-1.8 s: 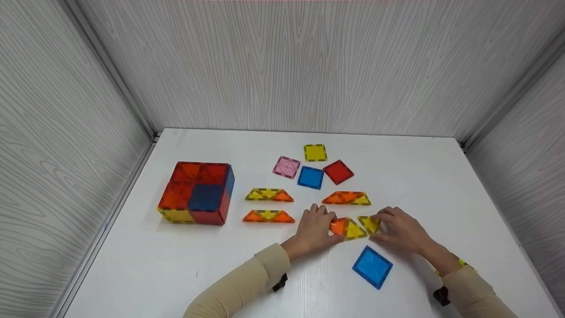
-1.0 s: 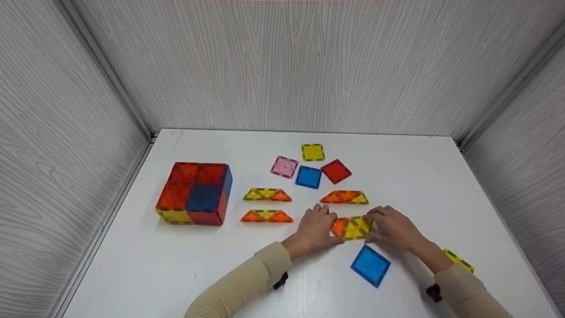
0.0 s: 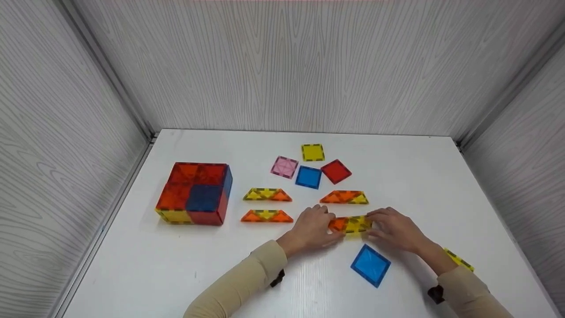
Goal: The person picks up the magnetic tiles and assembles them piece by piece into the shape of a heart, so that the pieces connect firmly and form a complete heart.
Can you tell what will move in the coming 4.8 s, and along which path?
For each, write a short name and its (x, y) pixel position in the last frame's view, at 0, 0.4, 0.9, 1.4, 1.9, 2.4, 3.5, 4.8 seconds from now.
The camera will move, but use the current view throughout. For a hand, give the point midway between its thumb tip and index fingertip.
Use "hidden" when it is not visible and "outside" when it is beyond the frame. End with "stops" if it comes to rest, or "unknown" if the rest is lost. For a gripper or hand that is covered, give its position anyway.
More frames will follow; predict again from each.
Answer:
yellow square tile: (458, 261) (458, 261) (458, 261) (458, 261) (458, 261) (450, 265) (409, 220) (378, 205)
left hand: (337, 223) (334, 220) (334, 214) (333, 211) (333, 211) (332, 211) (334, 211) (342, 212)
right hand: (360, 223) (362, 220) (361, 215) (366, 214) (416, 238) (434, 256) (401, 209) (371, 198)

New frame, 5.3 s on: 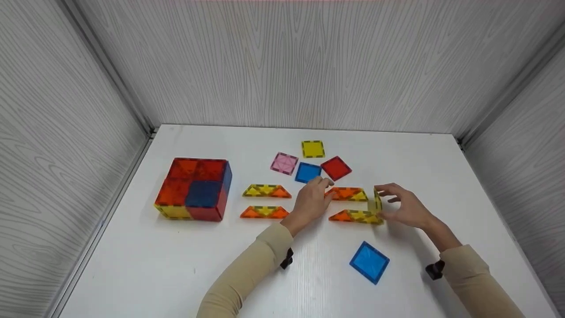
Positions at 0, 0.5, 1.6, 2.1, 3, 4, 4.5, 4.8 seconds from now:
blue square tile: (369, 262) (369, 262) (369, 262) (369, 261) (377, 221) (355, 199) stops
left hand: (331, 186) (333, 186) (341, 210) (338, 211) (338, 211) (341, 207) (333, 195) (325, 178)
right hand: (371, 196) (367, 195) (378, 217) (359, 251) (366, 217) (345, 196) (356, 195) (360, 196)

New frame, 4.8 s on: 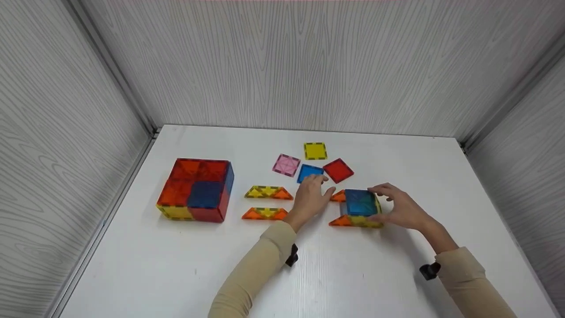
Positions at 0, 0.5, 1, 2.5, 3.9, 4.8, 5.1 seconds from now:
orange and yellow triangle tile strip: (354, 222) (361, 225) (361, 225) (361, 225) (356, 234) hidden hidden
yellow triangle tile: (373, 223) (380, 228) (380, 227) (380, 228) (375, 235) hidden hidden
orange-orange-yellow trapezoid tile strip: (341, 196) (349, 199) (349, 199) hidden hidden (354, 217) (347, 224)
yellow square tile: (378, 206) (388, 209) (388, 209) (387, 209) (383, 219) (377, 235) (369, 241)
blue square tile: (361, 202) (370, 206) (371, 207) (369, 206) (365, 215) (356, 236) (346, 246)
blue square tile: (310, 172) (314, 173) (314, 174) (344, 209) (339, 217) (332, 231) (321, 234)
left hand: (327, 180) (316, 168) (314, 173) (346, 204) (340, 212) (330, 225) (325, 227)
right hand: (362, 199) (372, 204) (372, 203) (371, 203) (369, 213) (366, 219) (358, 226)

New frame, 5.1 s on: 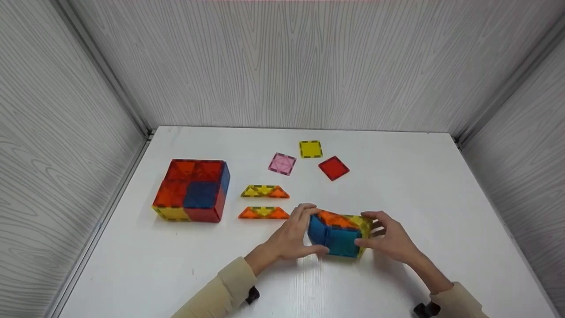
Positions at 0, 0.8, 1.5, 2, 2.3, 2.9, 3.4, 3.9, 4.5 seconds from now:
orange-orange-yellow trapezoid tile strip: (341, 220) (321, 241) (268, 248) (228, 242) (202, 239) (183, 226) (185, 221) stops
yellow square tile: (365, 237) (345, 250) hidden hidden hidden hidden hidden hidden hidden
blue square tile: (343, 243) (320, 263) (267, 268) (228, 261) (204, 258) (183, 246) (183, 240) stops
blue square tile: (317, 231) (295, 247) hidden hidden hidden hidden hidden hidden (163, 237)
left hand: (321, 224) (302, 237) (249, 244) (207, 240) (184, 237) (161, 227) (158, 221) (178, 210) (240, 203)
right hand: (354, 223) (330, 243) (280, 246) (242, 238) (218, 233) (199, 224) (198, 221) (219, 217) (298, 181)

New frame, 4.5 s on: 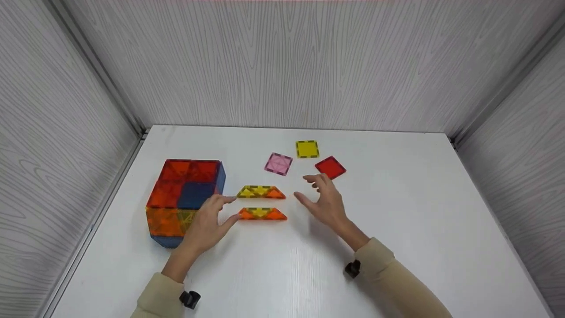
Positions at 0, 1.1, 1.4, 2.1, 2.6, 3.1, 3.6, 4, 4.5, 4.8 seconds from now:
red square tile: (330, 167) (328, 167) (326, 166) (332, 176) (334, 181) (338, 188) (336, 200) (328, 209) stops
orange-yellow-orange trapezoid tile strip: (262, 214) (262, 213) (263, 214) (274, 216) (282, 217) (289, 218) (299, 221) (302, 223) stops
left hand: (235, 204) (247, 206) (247, 206) (259, 208) (268, 209) (274, 212) (284, 215) (290, 216) (289, 216) (274, 197)
right hand: (295, 182) (324, 164) (324, 164) (329, 173) (330, 179) (330, 184) (328, 194) (322, 205) stops

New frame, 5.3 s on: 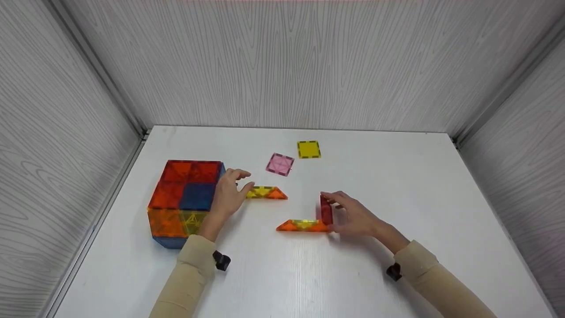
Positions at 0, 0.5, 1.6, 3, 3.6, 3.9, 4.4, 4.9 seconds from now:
yellow-yellow-orange trapezoid tile strip: (264, 193) (264, 193) (294, 198) (301, 199) stops
left hand: (249, 175) (250, 181) (280, 189) (277, 166) (282, 162) (283, 163) (278, 171) (280, 175)

